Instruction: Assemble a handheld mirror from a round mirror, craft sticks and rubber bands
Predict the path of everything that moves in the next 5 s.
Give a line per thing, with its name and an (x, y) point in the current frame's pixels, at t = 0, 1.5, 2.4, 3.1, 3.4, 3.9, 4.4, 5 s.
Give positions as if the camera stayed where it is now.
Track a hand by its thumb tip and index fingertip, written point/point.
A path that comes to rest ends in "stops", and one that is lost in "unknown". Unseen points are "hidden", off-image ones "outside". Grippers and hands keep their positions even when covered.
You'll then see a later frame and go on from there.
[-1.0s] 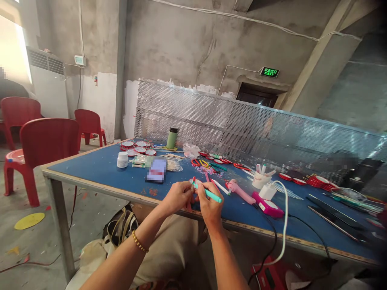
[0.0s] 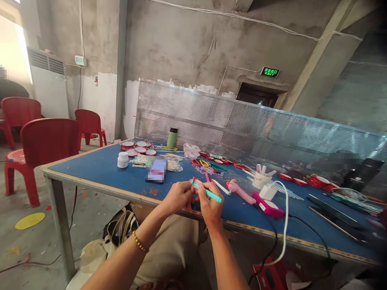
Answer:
mint green marker pen: (209, 193) (210, 194) (209, 194) (210, 194) (211, 194) (215, 195) (216, 195) (218, 196)
right hand: (200, 184)/(199, 191) (201, 184)/(199, 191) (201, 185)/(200, 192) (201, 184)/(199, 191) (203, 185)/(200, 191) (206, 183)/(203, 190) (209, 184)/(206, 191) (210, 184)/(206, 192)

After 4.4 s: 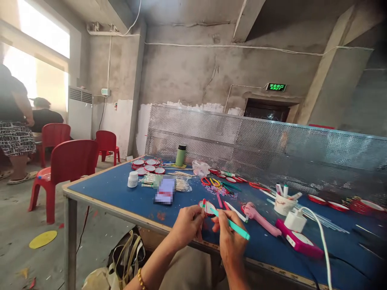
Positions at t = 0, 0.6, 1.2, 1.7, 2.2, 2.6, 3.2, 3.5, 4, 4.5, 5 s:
mint green marker pen: (230, 223) (232, 224) (231, 227) (234, 225) (234, 218) (233, 215) (231, 217) stops
left hand: (205, 214)/(205, 224) (207, 214)/(207, 223) (209, 214)/(207, 224) (208, 216)/(208, 223) (212, 210)/(212, 220) (215, 208)/(213, 223) (215, 211)/(213, 224) stops
right hand: (220, 209)/(218, 217) (221, 209)/(218, 218) (219, 211)/(217, 220) (224, 210)/(220, 215) (223, 207)/(218, 206) (224, 203)/(219, 202) (220, 206)/(218, 215) (219, 204)/(218, 214) (219, 204)/(217, 214) (220, 205)/(217, 213) (221, 205)/(217, 209)

